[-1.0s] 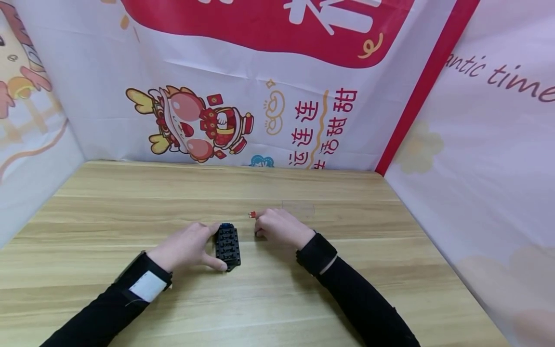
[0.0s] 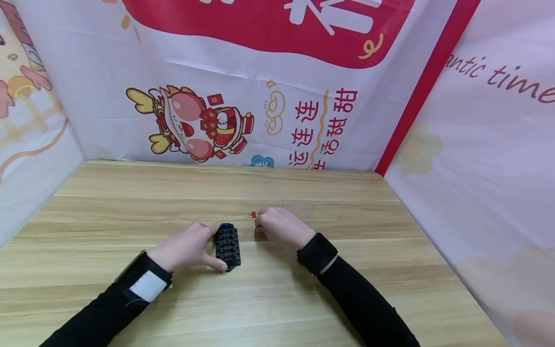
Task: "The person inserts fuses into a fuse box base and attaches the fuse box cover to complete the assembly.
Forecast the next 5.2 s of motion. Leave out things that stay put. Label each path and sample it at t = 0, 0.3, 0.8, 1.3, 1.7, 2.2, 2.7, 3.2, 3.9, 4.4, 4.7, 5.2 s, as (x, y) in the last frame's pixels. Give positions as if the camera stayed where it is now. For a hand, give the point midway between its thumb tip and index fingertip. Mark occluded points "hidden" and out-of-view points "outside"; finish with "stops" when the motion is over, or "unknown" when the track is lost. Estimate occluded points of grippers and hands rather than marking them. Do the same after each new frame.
small blue blade fuse: (258, 229) (257, 227) (260, 224) (254, 224) (253, 223) (252, 222) (251, 221) (249, 222) (241, 227) (238, 226) (232, 225) (226, 226)
right hand: (255, 228) (255, 228) (254, 225) (250, 224) (250, 222) (248, 222) (247, 222) (244, 223) (238, 227) (236, 226) (229, 224) (224, 227)

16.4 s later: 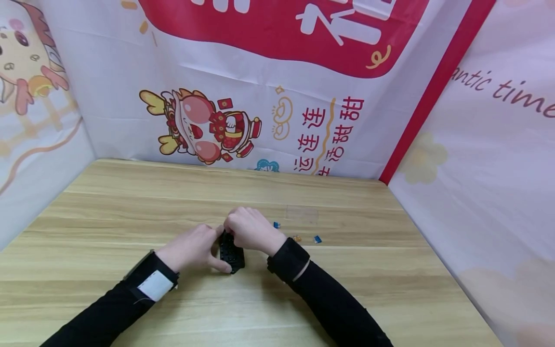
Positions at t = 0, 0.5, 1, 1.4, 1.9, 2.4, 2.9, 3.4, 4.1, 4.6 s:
right hand: (228, 232) (226, 232) (228, 231) (239, 215) (250, 208) (253, 209) (257, 211) (258, 215) stops

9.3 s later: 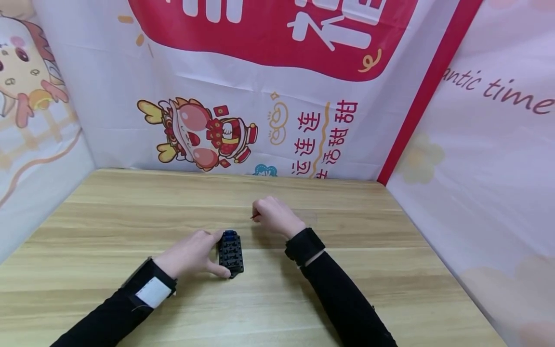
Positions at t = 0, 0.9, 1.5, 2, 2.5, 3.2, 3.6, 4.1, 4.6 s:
small red blade fuse: (255, 216) (256, 214) (251, 214) (249, 217) (248, 217) (246, 217) (245, 218) (241, 222) (236, 226)
right hand: (252, 218) (250, 217) (247, 217) (246, 216) (246, 217) (243, 218) (243, 219) (238, 223) (232, 229)

